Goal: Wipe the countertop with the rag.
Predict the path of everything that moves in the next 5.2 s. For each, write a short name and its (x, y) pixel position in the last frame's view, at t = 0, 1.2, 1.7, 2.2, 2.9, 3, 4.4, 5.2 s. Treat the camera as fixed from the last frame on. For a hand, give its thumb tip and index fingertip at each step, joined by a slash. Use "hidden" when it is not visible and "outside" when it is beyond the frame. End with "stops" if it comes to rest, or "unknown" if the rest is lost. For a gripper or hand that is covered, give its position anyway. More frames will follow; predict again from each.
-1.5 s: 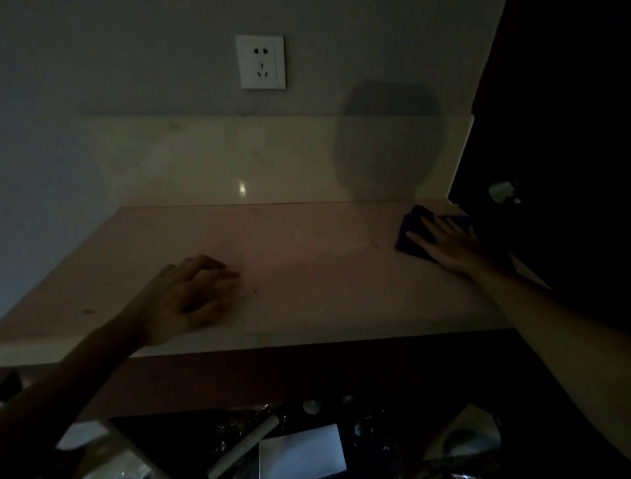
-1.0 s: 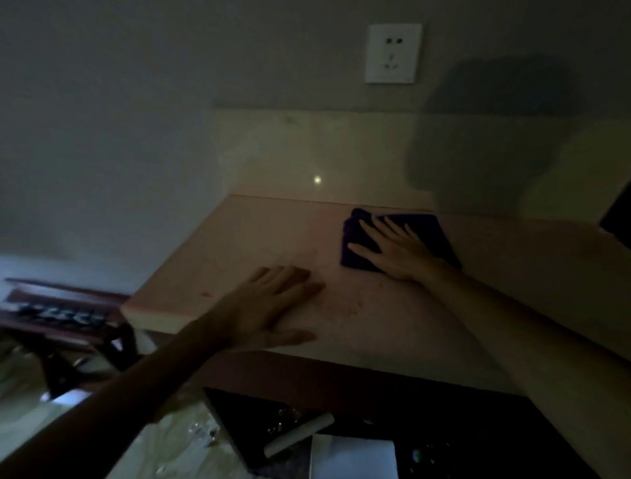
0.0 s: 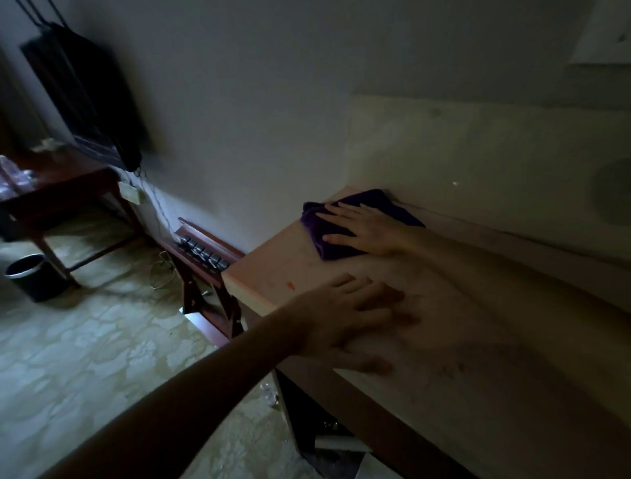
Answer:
purple rag: (355, 224) outside (368, 298) (229, 258) (559, 384) outside hidden hidden
left hand: (384, 360)/(410, 306) (459, 373)/(465, 345) (267, 241)/(277, 240) (162, 260)/(172, 257) (412, 328)/(415, 308) (488, 367)/(488, 341) outside outside
right hand: (328, 239)/(320, 212) outside (327, 286)/(354, 252) (207, 269)/(222, 243) (481, 364)/(476, 310) (576, 407)/(564, 341) outside outside

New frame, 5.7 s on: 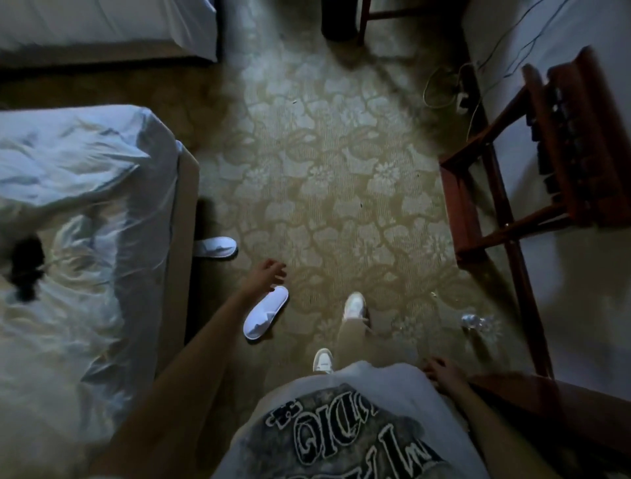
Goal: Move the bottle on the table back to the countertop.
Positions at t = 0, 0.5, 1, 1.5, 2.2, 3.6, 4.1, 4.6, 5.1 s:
left hand: (281, 265)/(284, 271) (247, 211)/(252, 214) (236, 35)/(238, 41) outside outside outside outside outside outside
right hand: (426, 363)/(424, 371) (352, 138)/(350, 146) (354, 70)/(351, 72) outside outside outside outside outside outside

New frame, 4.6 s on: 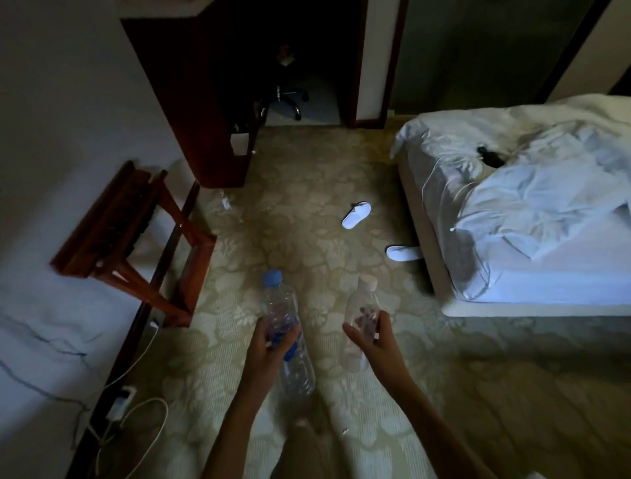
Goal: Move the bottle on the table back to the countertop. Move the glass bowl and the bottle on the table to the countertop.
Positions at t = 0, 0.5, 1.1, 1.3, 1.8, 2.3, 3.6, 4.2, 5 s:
tall blue-capped bottle: (286, 334) (270, 177) (274, 90) (271, 75) (269, 27) outside outside outside hidden
small white-capped bottle: (361, 322) (326, 171) (313, 86) (304, 67) (294, 23) outside outside outside hidden
left hand: (299, 332)/(286, 311) (282, 173)/(275, 168) (279, 89)/(275, 88) (278, 73)/(272, 75) (274, 22)/(269, 28) outside outside outside (277, 45)/(278, 47)
right hand: (346, 330)/(359, 312) (316, 174)/(329, 171) (305, 88)/(312, 90) (298, 69)/(303, 72) (289, 24)/(293, 24) outside outside outside (265, 48)/(263, 49)

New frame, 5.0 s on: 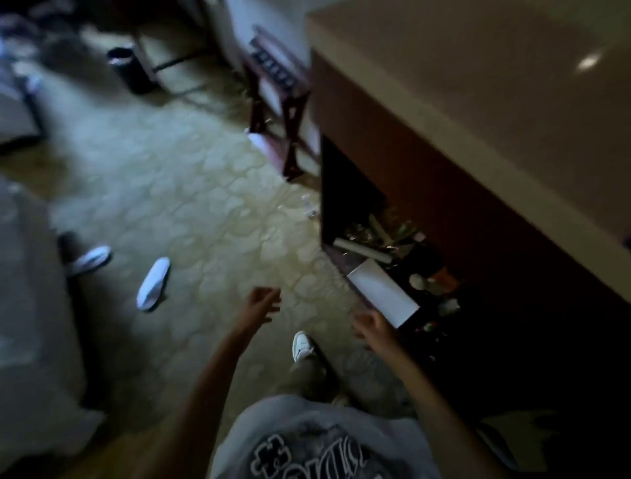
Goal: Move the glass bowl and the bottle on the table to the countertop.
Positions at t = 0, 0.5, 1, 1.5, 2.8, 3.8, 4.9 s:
left hand: (279, 292)/(277, 296) (182, 385)/(186, 393) (110, 198)/(111, 201) (108, 165)/(105, 159) (36, 45)/(36, 44) outside unknown
right hand: (353, 324)/(358, 319) (247, 275)/(250, 278) (244, 204)/(249, 210) (164, 99)/(167, 104) (80, 7)/(82, 10) outside outside

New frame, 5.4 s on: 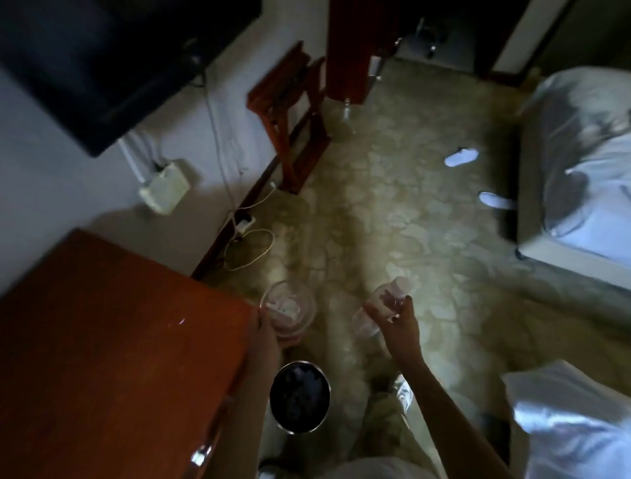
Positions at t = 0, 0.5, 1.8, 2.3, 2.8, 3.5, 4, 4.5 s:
small white-capped bottle: (381, 308) (500, 223) (478, 12) outside outside outside outside outside
glass bowl: (287, 308) (425, 213) (442, 15) outside outside outside outside hidden
left hand: (263, 308)/(274, 304) (416, 204)/(419, 209) (438, 2)/(438, 10) outside outside outside outside unknown
right hand: (363, 306)/(383, 299) (494, 213)/(509, 209) outside/(481, 2) outside outside outside outside outside

